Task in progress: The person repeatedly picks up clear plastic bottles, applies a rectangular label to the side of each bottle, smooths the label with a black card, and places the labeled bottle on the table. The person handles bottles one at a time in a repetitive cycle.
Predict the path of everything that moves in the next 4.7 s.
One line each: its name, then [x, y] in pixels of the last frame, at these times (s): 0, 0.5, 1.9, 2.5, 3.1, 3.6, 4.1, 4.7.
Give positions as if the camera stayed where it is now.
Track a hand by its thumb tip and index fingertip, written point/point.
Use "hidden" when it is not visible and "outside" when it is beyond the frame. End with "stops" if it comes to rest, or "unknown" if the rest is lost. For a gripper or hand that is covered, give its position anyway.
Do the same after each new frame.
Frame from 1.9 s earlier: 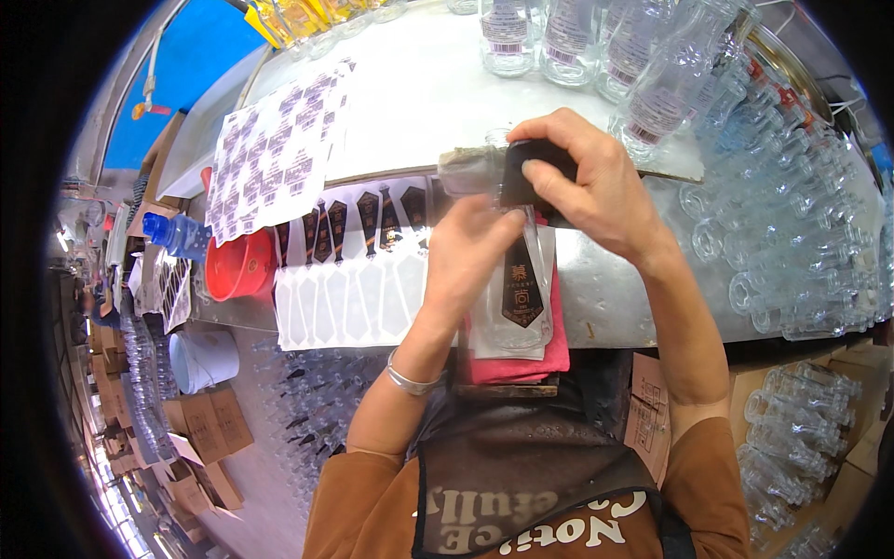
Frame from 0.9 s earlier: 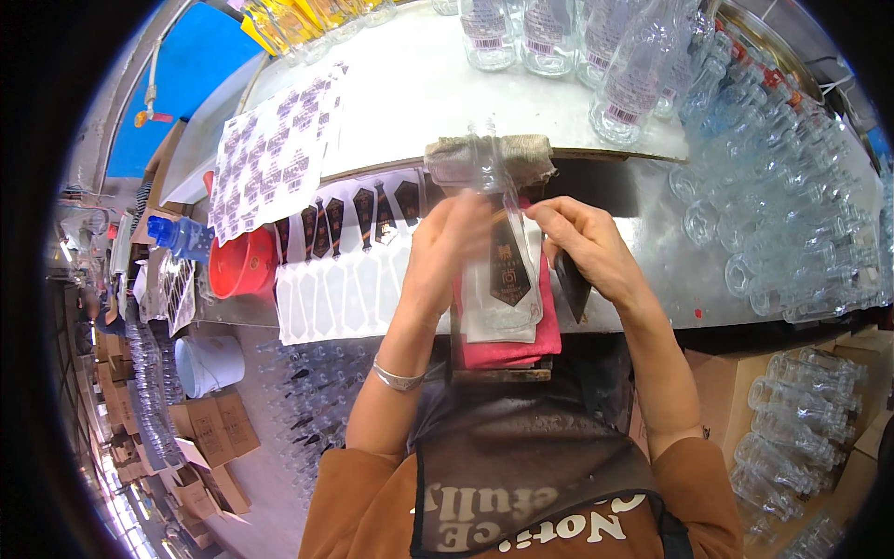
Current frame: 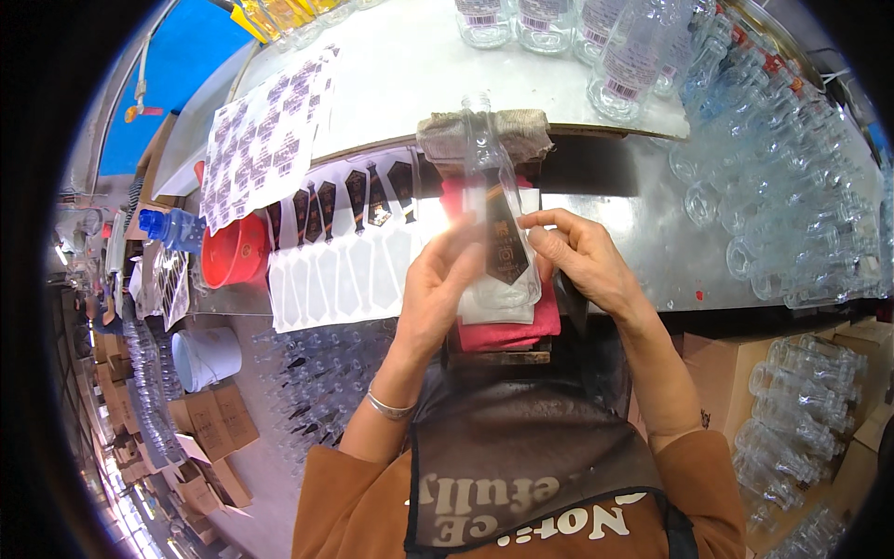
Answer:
black smoothing card: [570, 296] [565, 301] [521, 320] [551, 314] [529, 141] [513, 141] [564, 177] [548, 234]
left hand: [475, 246]/[471, 217] [485, 254]/[475, 215] [505, 326]/[455, 238] [504, 311]/[459, 218] [514, 316]/[455, 218] [479, 260]/[431, 191] [495, 150]/[482, 184] [476, 161]/[494, 180]
right hand: [529, 236]/[522, 229] [520, 240]/[522, 224] [517, 319]/[504, 307] [547, 312]/[529, 305] [532, 143]/[514, 109] [521, 138]/[509, 104] [584, 162]/[570, 137] [499, 169]/[511, 191]

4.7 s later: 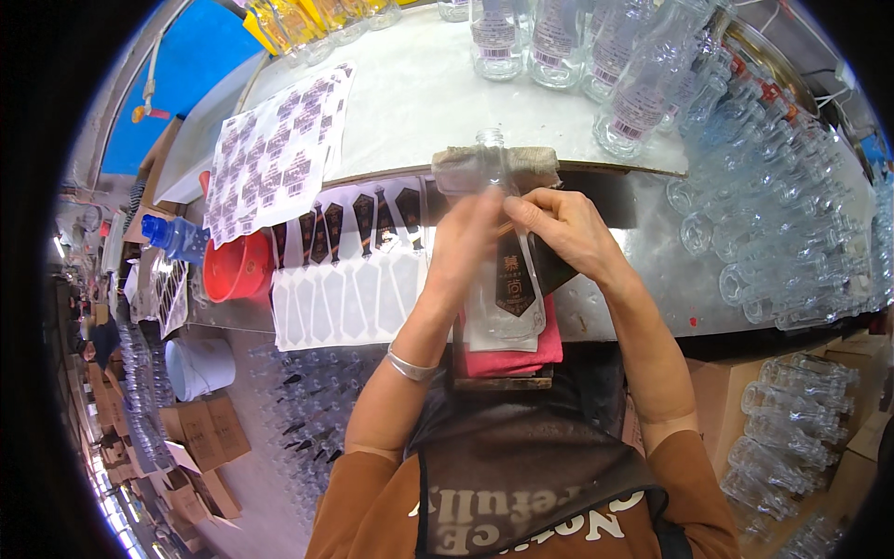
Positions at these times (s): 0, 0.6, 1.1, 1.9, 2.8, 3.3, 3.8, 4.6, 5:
black smoothing card: [552, 266] [554, 214] [508, 276] [571, 379] hidden hidden [574, 341] [557, 336] [567, 261]
black tie-shaped label: [513, 274] [513, 272] [514, 284] [505, 253] [506, 257] hidden hidden hidden hidden
purple barcode label: hidden hidden hidden hidden [344, 190] [503, 262] [512, 263] stops
left hand: [485, 192]/[501, 211] [462, 232]/[454, 203] [509, 346]/[456, 254] [525, 334]/[485, 263] [344, 204]/[351, 197] [499, 317]/[509, 273] [492, 279]/[492, 225] unknown
right hand: [508, 203]/[518, 223] [551, 200]/[542, 180] [527, 265]/[508, 253] [556, 311]/[553, 284] [534, 329]/[546, 265] [524, 331]/[541, 268] [552, 280]/[546, 250] [520, 274]/[523, 241] [582, 242]/[571, 228]

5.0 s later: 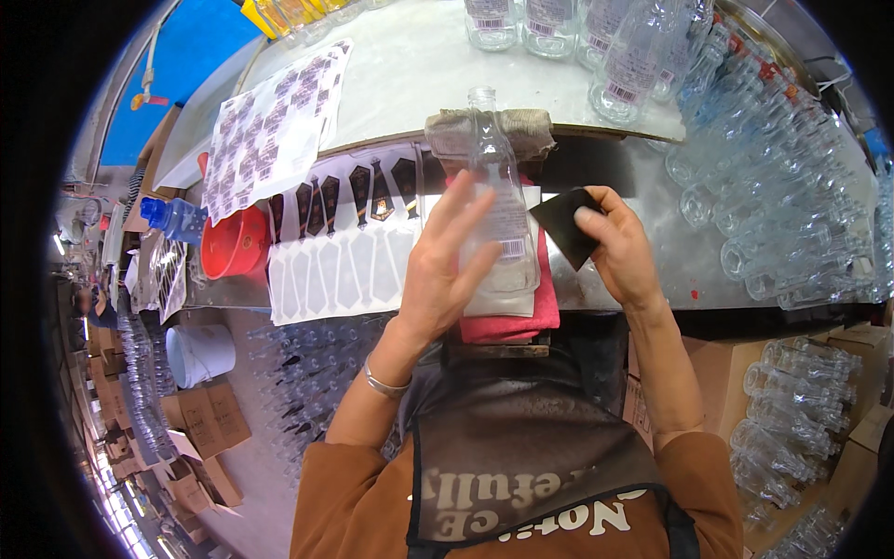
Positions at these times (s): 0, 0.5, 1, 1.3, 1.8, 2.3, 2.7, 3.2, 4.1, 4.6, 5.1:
black smoothing card: [564, 226] [544, 229] [503, 207] [451, 174] [494, 300] [537, 207] [557, 246] [579, 292] [568, 262] [565, 238] [562, 235]
clear bottle with tie label: [497, 204] [499, 206] [511, 210] [527, 216] [513, 204] [492, 212] [490, 205] [438, 192] outside [493, 5] [493, 5]
purple barcode label: [507, 225] [503, 220] [517, 236] [534, 234] [517, 226] [495, 234] [480, 233] [439, 215] [461, 7] [486, 15] [486, 15]
clear unlabeled bottle: [298, 10] [298, 10] [298, 10] [298, 10] [298, 10] [298, 10] [298, 10] [298, 10] [298, 10] [303, 18] [312, 23]
left hand: [496, 249]/[491, 192] [498, 250]/[491, 194] [507, 307]/[456, 208] [517, 302]/[440, 213] [502, 303]/[429, 213] [491, 310]/[437, 220] [478, 116]/[463, 88] [353, 108]/[320, 60] outside outside outside
right hand: [578, 206]/[567, 193] [558, 218]/[546, 190] [513, 199]/[495, 173] [478, 170]/[471, 163] [507, 266]/[484, 251] [559, 226]/[553, 208] [502, 226]/[498, 211] [594, 295]/[589, 277] [577, 267]/[577, 253] [573, 243]/[575, 226] [571, 239]/[573, 226]

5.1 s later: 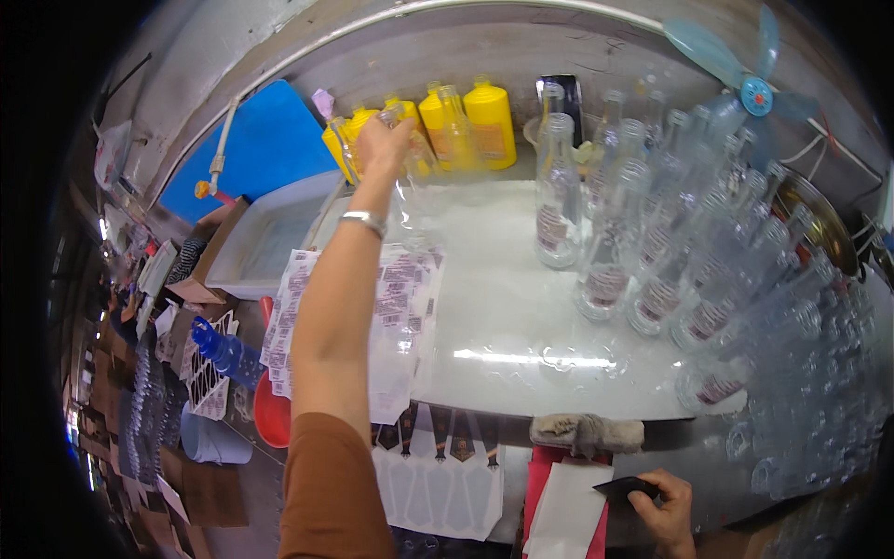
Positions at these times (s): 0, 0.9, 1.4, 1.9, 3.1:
black smoothing card: [624, 491] [618, 544] [615, 555] [596, 557] hidden
clear unlabeled bottle: [401, 196] [425, 402] [574, 474] [571, 451] [581, 452]
clear unlabeled bottle: [418, 157] [485, 304] stops
black tie-shaped label: [491, 431] [491, 431] [491, 431] [491, 431] [476, 503]
left hand: [410, 120]/[392, 124] [452, 300]/[419, 243] [574, 439]/[552, 378] [563, 542]/[553, 495] [467, 529]/[475, 505]
right hand: [631, 495]/[634, 483] [639, 528]/[622, 524] [597, 533]/[567, 498] [589, 519]/[600, 483] [587, 542]/[610, 498]

